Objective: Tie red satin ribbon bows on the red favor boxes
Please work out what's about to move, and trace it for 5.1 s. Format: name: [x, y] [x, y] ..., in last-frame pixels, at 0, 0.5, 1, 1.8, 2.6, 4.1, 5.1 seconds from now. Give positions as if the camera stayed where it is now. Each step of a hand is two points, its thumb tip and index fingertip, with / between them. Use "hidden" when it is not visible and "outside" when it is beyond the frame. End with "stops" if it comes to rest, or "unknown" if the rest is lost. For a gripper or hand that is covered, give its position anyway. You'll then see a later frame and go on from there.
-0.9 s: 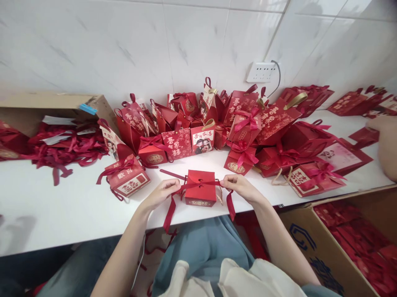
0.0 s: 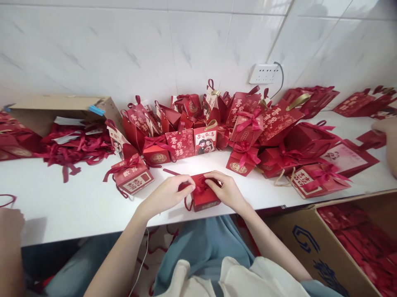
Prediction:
left hand: [194, 186]/[195, 191] [206, 174]/[210, 179] [203, 173]/[201, 176] [201, 185]/[203, 188] [203, 179]/[206, 190] [195, 195]/[197, 195] [196, 199]/[196, 202]
right hand: [206, 180]/[202, 179] [207, 183]/[206, 172] [207, 182]/[209, 173] [209, 182]/[207, 181] [210, 181]/[211, 184] [221, 190]/[222, 193] [212, 189]/[217, 197]

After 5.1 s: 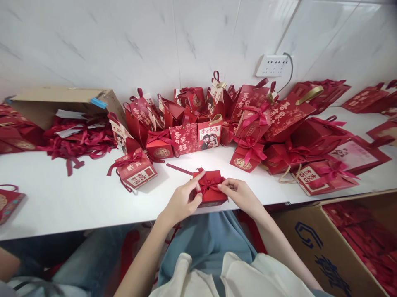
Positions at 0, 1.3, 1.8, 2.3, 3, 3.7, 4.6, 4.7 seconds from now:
left hand: [200, 195]/[201, 197] [196, 184]/[191, 193] [197, 184]/[192, 193] [205, 182]/[205, 183] [209, 186]/[213, 184] [197, 183]/[189, 192] [182, 182]/[185, 174] [169, 181]/[178, 178]
right hand: [217, 184]/[221, 193] [218, 190]/[224, 195] [224, 186]/[228, 190] [225, 173]/[221, 180] [203, 166]/[211, 169] [220, 179]/[229, 194] [219, 200]/[224, 181] [227, 182]/[234, 170]

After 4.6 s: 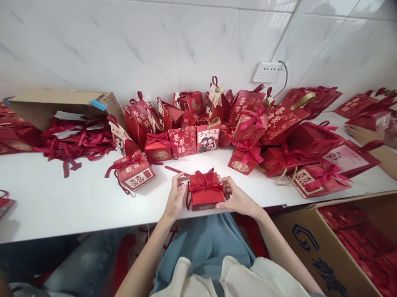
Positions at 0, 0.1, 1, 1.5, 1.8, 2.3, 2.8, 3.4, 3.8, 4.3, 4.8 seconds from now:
red favor box with gold emblem: [206, 191] [202, 190] [200, 189] [206, 187] [207, 187] [207, 187] [204, 183] [205, 185] [204, 183] [236, 183] outside
red satin ribbon: [205, 184] [200, 183] [202, 191] [208, 185] [209, 186] [207, 186] [204, 180] [205, 181] [203, 183] [242, 190] outside
left hand: [180, 184]/[183, 177] [167, 184]/[176, 181] [194, 200]/[190, 205] [194, 181]/[192, 185] [195, 183]/[193, 188] [195, 179]/[190, 191] [192, 177]/[187, 189] [193, 176]/[188, 186] [194, 178]/[194, 182] [244, 209]/[246, 213] [280, 209]/[283, 202]
right hand: [217, 202]/[221, 183] [225, 184]/[232, 172] [214, 177]/[217, 183] [211, 209]/[199, 210] [225, 219]/[219, 220] [219, 177]/[224, 189] [224, 171]/[226, 184] [222, 174]/[225, 181] [210, 198]/[216, 163] [238, 198]/[266, 167] outside

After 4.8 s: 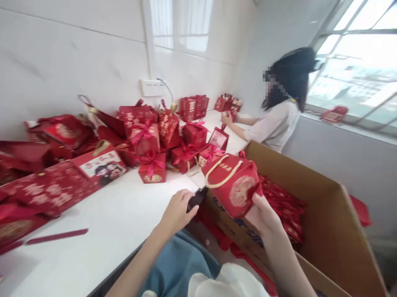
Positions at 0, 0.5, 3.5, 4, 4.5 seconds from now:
red favor box with gold emblem: [234, 185] [276, 188] hidden hidden hidden
red satin ribbon: [254, 191] [305, 196] hidden hidden hidden
left hand: [192, 203]/[192, 196] [189, 202]/[196, 196] [100, 248]/[105, 237] outside outside
right hand: [248, 193]/[240, 178] [299, 192]/[286, 188] unknown

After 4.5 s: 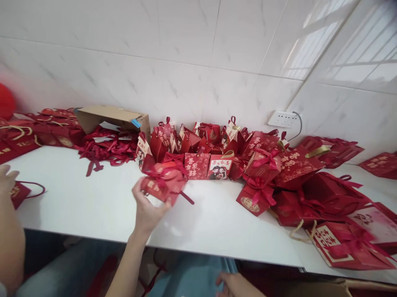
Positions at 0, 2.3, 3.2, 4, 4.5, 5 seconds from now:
red favor box with cream double-happiness panel: [164, 183] [225, 239] [234, 259] [216, 214] [217, 210] [221, 210]
red satin ribbon: [166, 172] [228, 228] [243, 251] [221, 218] [220, 208] [226, 205]
left hand: [168, 199]/[142, 177] [159, 195]/[166, 205] [170, 171]/[172, 176] [212, 202]/[210, 203] [210, 199]/[211, 199] [217, 198]/[217, 197]
right hand: [221, 283]/[215, 280] [301, 217]/[311, 235] [338, 228]/[326, 268] [218, 202]/[217, 202] [219, 199]/[221, 197] [225, 197]/[227, 194]

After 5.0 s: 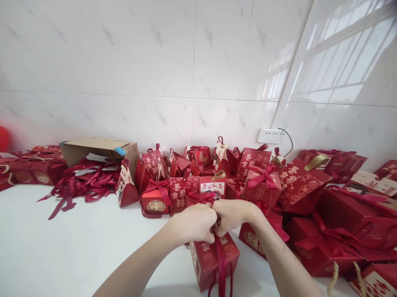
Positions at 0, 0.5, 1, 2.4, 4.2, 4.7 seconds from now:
red favor box with cream double-happiness panel: [214, 258] [212, 257] [205, 258] [198, 259] [200, 245] [200, 246]
red satin ribbon: [220, 250] [222, 258] [218, 274] [215, 255] [236, 224] [237, 220]
left hand: [209, 239]/[209, 236] [206, 234]/[202, 237] [204, 228]/[207, 233] [198, 234]/[202, 232] [181, 219]/[173, 218] [179, 221]/[165, 215]
right hand: [221, 236]/[223, 231] [225, 238]/[224, 238] [221, 243]/[219, 241] [217, 235]/[222, 228] [291, 190]/[291, 196] [281, 161]/[280, 169]

